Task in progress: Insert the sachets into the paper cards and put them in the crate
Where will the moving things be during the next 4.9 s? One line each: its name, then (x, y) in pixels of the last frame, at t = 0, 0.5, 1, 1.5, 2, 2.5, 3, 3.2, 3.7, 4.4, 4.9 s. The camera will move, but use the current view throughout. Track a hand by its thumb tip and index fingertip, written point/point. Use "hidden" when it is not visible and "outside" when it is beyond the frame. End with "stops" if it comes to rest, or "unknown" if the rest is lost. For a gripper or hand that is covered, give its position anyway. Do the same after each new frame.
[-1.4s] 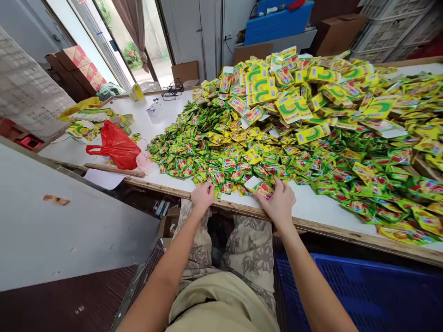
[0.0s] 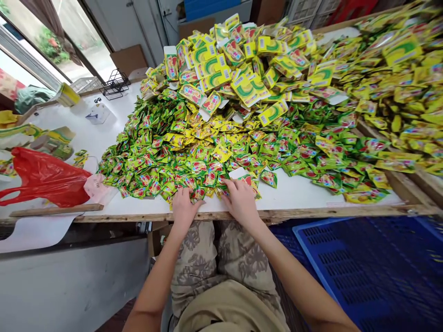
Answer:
small bunch of yellow and green sachets: hidden hidden (218, 193) (220, 192) (222, 196) (209, 199) (225, 196) (222, 196) (227, 195) (224, 197) (272, 184)
left hand: (201, 199)/(193, 194) (193, 198)/(192, 193) (209, 197)/(206, 200) (204, 193)/(203, 195) (198, 194)/(199, 194) (207, 199)/(203, 193) (222, 197)/(223, 194) (218, 195)/(224, 200) (214, 197)/(219, 197) (219, 198)/(222, 209) (243, 196)/(241, 190)
right hand: (224, 192)/(221, 183) (231, 194)/(233, 190) (220, 199)/(220, 191) (222, 196)/(227, 189) (223, 199)/(224, 193) (208, 206)/(216, 198) (226, 197)/(228, 192) (224, 196)/(227, 191) (229, 196)/(235, 191) (224, 201)/(232, 195) (265, 185)/(270, 183)

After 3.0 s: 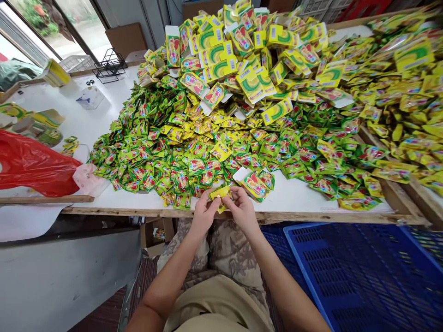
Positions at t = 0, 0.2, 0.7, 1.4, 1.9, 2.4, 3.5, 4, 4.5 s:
yellow paper card box with white flap: (252, 184) (252, 184) (252, 184) (252, 184) (252, 184) (235, 189) (221, 195) (220, 203) (216, 209)
small bunch of yellow and green sachets: (221, 196) (218, 196) (223, 195) (220, 197) (270, 186) (251, 190) (252, 195) (248, 198) (240, 189)
left hand: (219, 197)/(220, 193) (214, 195)/(220, 200) (210, 196)/(216, 196) (215, 198)/(217, 209) (240, 196)/(238, 189) (233, 190)/(232, 186) (222, 206)/(215, 185) (224, 217)/(218, 191) (211, 205)/(220, 207)
right hand: (222, 197)/(224, 192) (220, 195)/(224, 191) (226, 196)/(232, 191) (220, 201)/(228, 195) (263, 187)/(268, 185) (248, 191)/(248, 186) (252, 197)/(251, 199) (244, 200)/(243, 201) (236, 193)/(238, 186)

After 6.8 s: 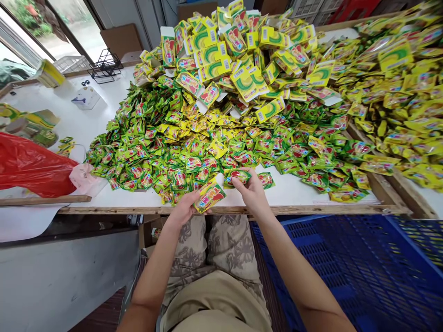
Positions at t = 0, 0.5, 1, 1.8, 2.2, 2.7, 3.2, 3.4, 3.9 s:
small bunch of yellow and green sachets: (238, 177) (231, 187) (240, 180) (230, 194) (240, 178) (238, 176) (226, 185) stops
left hand: (201, 192)/(209, 196) (196, 186)/(207, 192) (195, 184)/(207, 192) (194, 184)/(207, 193) (188, 183)/(201, 191) (192, 185)/(202, 192) (194, 188)/(203, 193) (194, 188)/(204, 195) (190, 190)/(199, 193)
right hand: (232, 178)/(236, 172) (227, 187)/(227, 180) (234, 185)/(237, 175) (232, 188)/(226, 184) (242, 174)/(241, 175) (242, 175)/(248, 173) (223, 190)/(232, 181) (228, 183)/(232, 178) (227, 185)/(232, 181)

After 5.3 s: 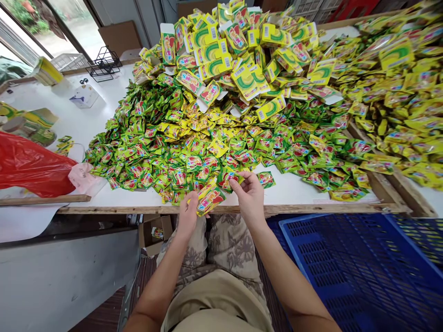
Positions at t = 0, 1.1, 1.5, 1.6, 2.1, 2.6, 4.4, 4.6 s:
yellow paper card box with white flap: (210, 199) (208, 199) (208, 202) (208, 202) (209, 195) (217, 192) outside outside
small bunch of yellow and green sachets: (230, 180) (227, 187) (227, 194) (226, 193) hidden hidden hidden hidden
left hand: (197, 194)/(202, 196) (195, 192)/(201, 195) (195, 193)/(201, 197) (194, 193)/(201, 196) (208, 199)/(202, 190) (225, 197)/(216, 188) outside outside
right hand: (232, 179)/(238, 175) (224, 190)/(224, 184) (224, 194)/(222, 193) (223, 195)/(222, 190) (224, 192)/(225, 186) (233, 194)/(234, 191) outside outside

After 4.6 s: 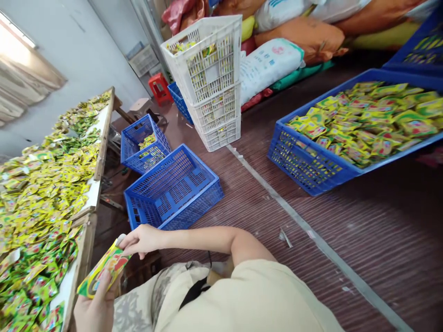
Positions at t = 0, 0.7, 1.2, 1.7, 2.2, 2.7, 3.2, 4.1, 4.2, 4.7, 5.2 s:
yellow paper card box with white flap: (105, 269) (110, 271) (112, 270) (108, 275) (100, 287) outside outside outside outside outside outside
left hand: (112, 267)/(109, 261) (118, 270)/(114, 262) (120, 269)/(113, 263) (119, 274)/(110, 268) (104, 295)/(101, 282) outside outside outside outside outside outside
right hand: (119, 258)/(117, 251) (125, 260)/(121, 251) (127, 258)/(123, 249) (124, 263)/(121, 254) (109, 282)/(115, 289) outside outside outside outside outside outside

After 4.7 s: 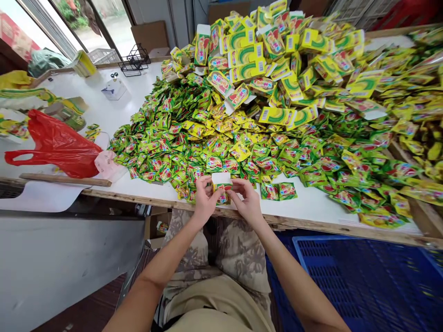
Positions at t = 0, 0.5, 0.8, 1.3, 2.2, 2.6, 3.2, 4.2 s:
left hand: (225, 189)/(210, 178) (218, 189)/(219, 187) (216, 183)/(215, 179) (222, 190)/(223, 186) (221, 183)/(223, 183) (218, 193)/(220, 187) (220, 191)/(218, 186) (176, 167)/(155, 154)
right hand: (229, 190)/(231, 181) (230, 189)/(225, 186) (229, 185)/(228, 173) (226, 191)/(222, 189) (227, 185)/(224, 186) (228, 195)/(224, 186) (231, 192)/(227, 189) (351, 195)/(355, 182)

